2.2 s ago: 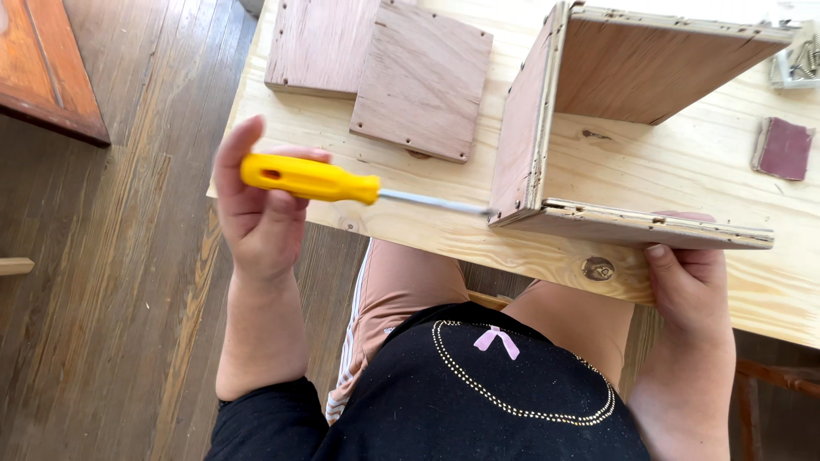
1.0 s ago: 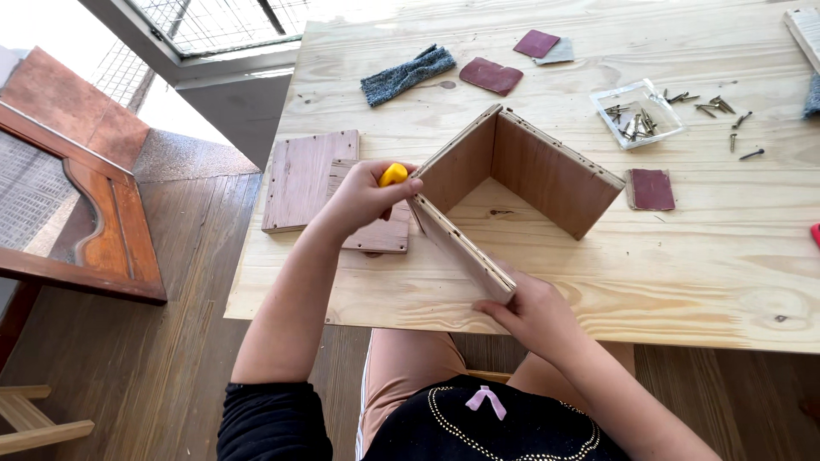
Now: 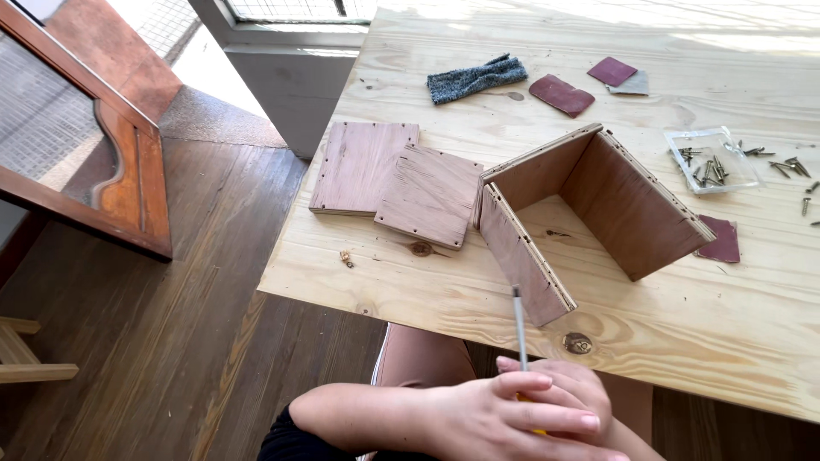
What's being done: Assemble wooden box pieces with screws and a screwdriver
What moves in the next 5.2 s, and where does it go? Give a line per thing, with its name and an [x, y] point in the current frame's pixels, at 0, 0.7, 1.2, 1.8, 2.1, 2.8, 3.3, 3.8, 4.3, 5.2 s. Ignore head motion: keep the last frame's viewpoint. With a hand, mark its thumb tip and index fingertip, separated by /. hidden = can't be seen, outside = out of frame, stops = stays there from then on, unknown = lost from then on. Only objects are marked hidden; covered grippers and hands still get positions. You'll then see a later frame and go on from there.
yellow-handled screwdriver: [527, 397] [712, 386] [700, 373] [754, 392] [732, 366] [722, 310] [707, 305] [676, 300] [669, 300] [677, 275]
square plywood panel: [429, 195] [429, 195] [432, 186] [618, 329] [679, 314] [658, 277] [631, 278] [624, 282] [626, 277] [644, 273]
left hand: outside [361, 209]/[342, 197] [393, 195]/[387, 180] [525, 352]/[528, 326] [635, 333]/[657, 323] [624, 303]/[636, 290] [603, 304]/[572, 281] [603, 324]/[586, 296] [590, 305]/[582, 302] [585, 298]/[589, 300]
right hand: [531, 396]/[513, 369] [703, 365]/[706, 360] [688, 339]/[687, 338] [739, 363]/[750, 353] [704, 344]/[728, 324] [684, 289]/[725, 256] [667, 294]/[682, 260] [641, 287]/[662, 250] [637, 288]/[661, 251] [716, 179]/[708, 162]

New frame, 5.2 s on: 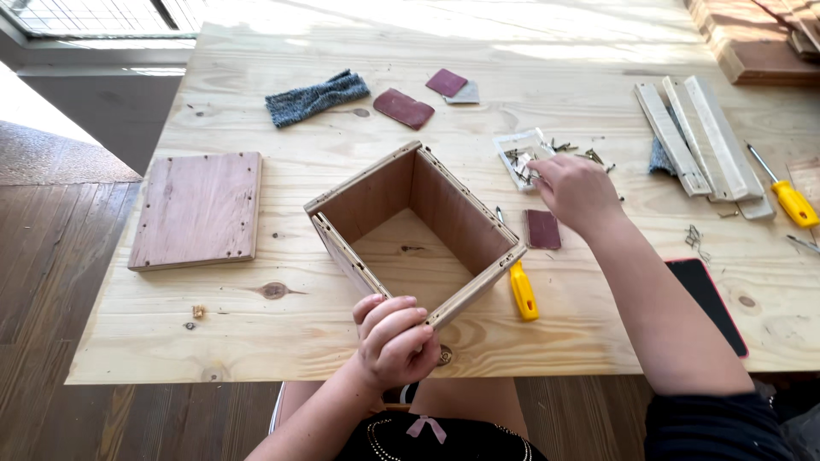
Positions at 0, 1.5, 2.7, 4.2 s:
yellow-handled screwdriver: [519, 278] [519, 278] [519, 278] [604, 346]
metal screw: hidden [537, 261] [530, 261] [518, 265]
left hand: [426, 330]/[428, 332] [438, 325]/[429, 330] [443, 330]/[430, 333] [437, 331]/[428, 336]
right hand: [538, 182]/[530, 168] [532, 265]/[548, 270] [521, 280]/[567, 250] [643, 373]/[644, 363]

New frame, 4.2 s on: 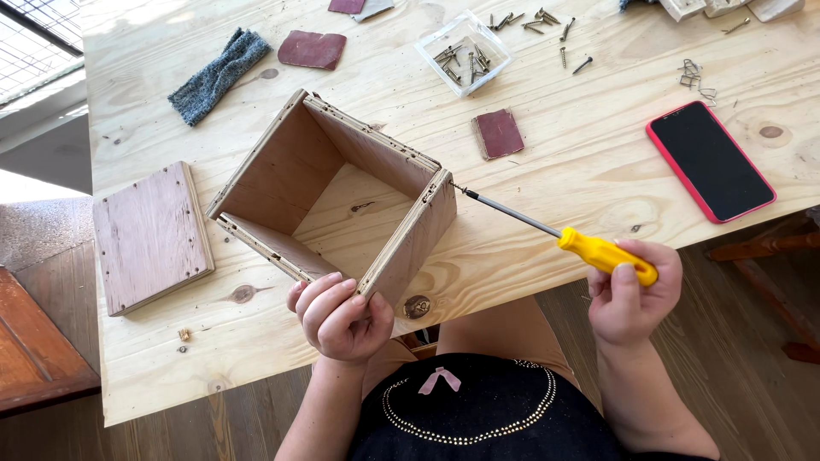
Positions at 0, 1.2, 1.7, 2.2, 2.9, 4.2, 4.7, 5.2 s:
yellow-handled screwdriver: [579, 245] [575, 232] [570, 241] [567, 237] [552, 245] [526, 242] [520, 239] [509, 241]
partly assembled plywood box: [324, 151] [322, 152] [312, 152] [308, 152] [304, 154] [290, 159] stops
square plywood panel: [413, 241] [412, 241] [406, 237] [406, 235] [404, 234] [398, 232] stops
metal screw: [460, 188] [459, 187] [449, 182] [448, 180] [444, 179] [432, 175] [429, 172] [427, 168]
right hand: [623, 263]/[623, 251] [624, 244]/[612, 229] [625, 275]/[655, 254] [630, 286]/[664, 250] [623, 301]/[656, 259] [597, 287]/[634, 260] [587, 276]/[623, 257] [581, 281]/[615, 256]

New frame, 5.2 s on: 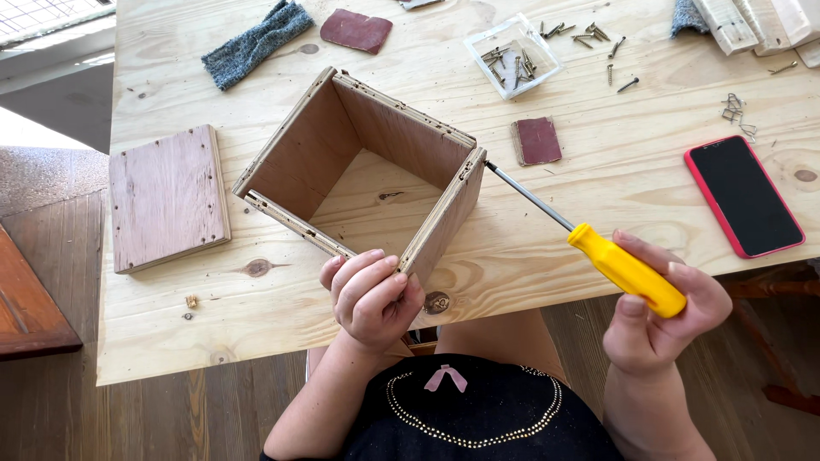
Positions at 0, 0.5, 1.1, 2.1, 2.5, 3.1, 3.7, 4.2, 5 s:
yellow-handled screwdriver: [593, 245] [600, 243] [605, 246] [597, 235] [592, 235] [539, 199] [503, 186] stops
partly assembled plywood box: [345, 133] [346, 134] [350, 135] [349, 133] [350, 132] [327, 140] [303, 151] [293, 160] [305, 155]
square plywood panel: [443, 220] [445, 218] [445, 220] [443, 218] [443, 218] [439, 221] [433, 222] [422, 227] [431, 225]
metal screw: hidden hidden hidden hidden hidden hidden hidden [507, 57] [472, 176]
left hand: [408, 277]/[401, 284] [408, 272]/[402, 280] [407, 271]/[403, 283] [408, 272]/[401, 282] [408, 270]/[401, 280] [408, 268]/[407, 279] [404, 296]/[403, 284] stops
right hand: [634, 296]/[675, 275] [628, 292]/[665, 271] [625, 297]/[643, 264] [626, 288]/[641, 258] [625, 287]/[629, 258] [554, 224]/[556, 202] [505, 80]/[510, 77] [514, 64]/[517, 59] [504, 151]/[506, 149]

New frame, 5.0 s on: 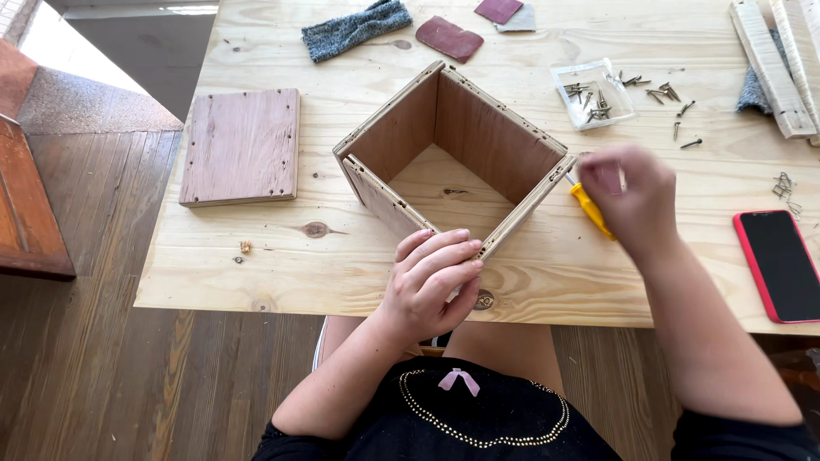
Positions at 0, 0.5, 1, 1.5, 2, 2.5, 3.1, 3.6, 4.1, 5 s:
yellow-handled screwdriver: [583, 197] [583, 197] [583, 197] [583, 197] [583, 197] [588, 199] [598, 372] [579, 356] [581, 356] [591, 348]
metal screw: [545, 185] [503, 285] [479, 279] stops
right hand: [582, 169]/[586, 167] [503, 306]/[507, 305] [476, 293]/[480, 289] [564, 362]/[542, 364] [581, 372]/[548, 364] [586, 223]/[594, 199] [618, 401]/[629, 377] [594, 383]/[604, 362] [597, 384]/[606, 362] [627, 391]/[656, 377]

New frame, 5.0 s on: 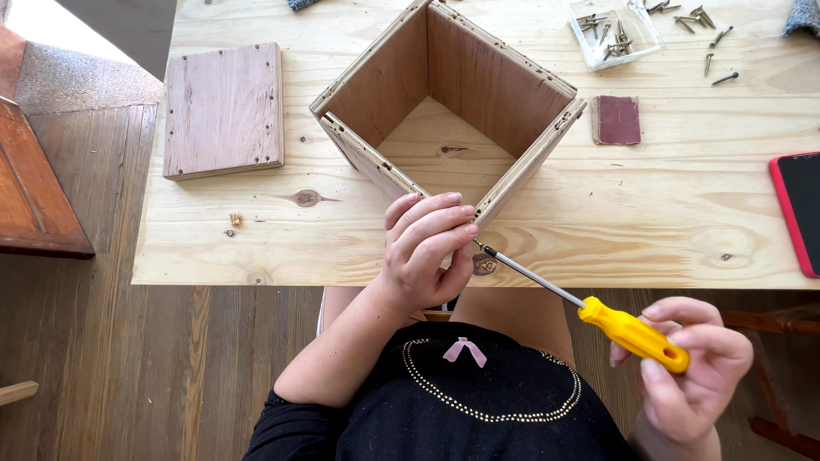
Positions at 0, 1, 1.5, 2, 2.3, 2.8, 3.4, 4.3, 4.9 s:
yellow-handled screwdriver: [602, 316] [603, 332] [600, 331] [604, 324] [608, 312] [602, 316] [596, 326] [605, 296] [602, 309]
right hand: [642, 357]/[675, 342] [673, 413]/[698, 392] [684, 419]/[700, 396] [673, 393]/[688, 401] [638, 357]/[683, 324] [664, 375]/[716, 348] [657, 393]/[684, 354] [656, 337]/[660, 302] [643, 362]/[681, 331]

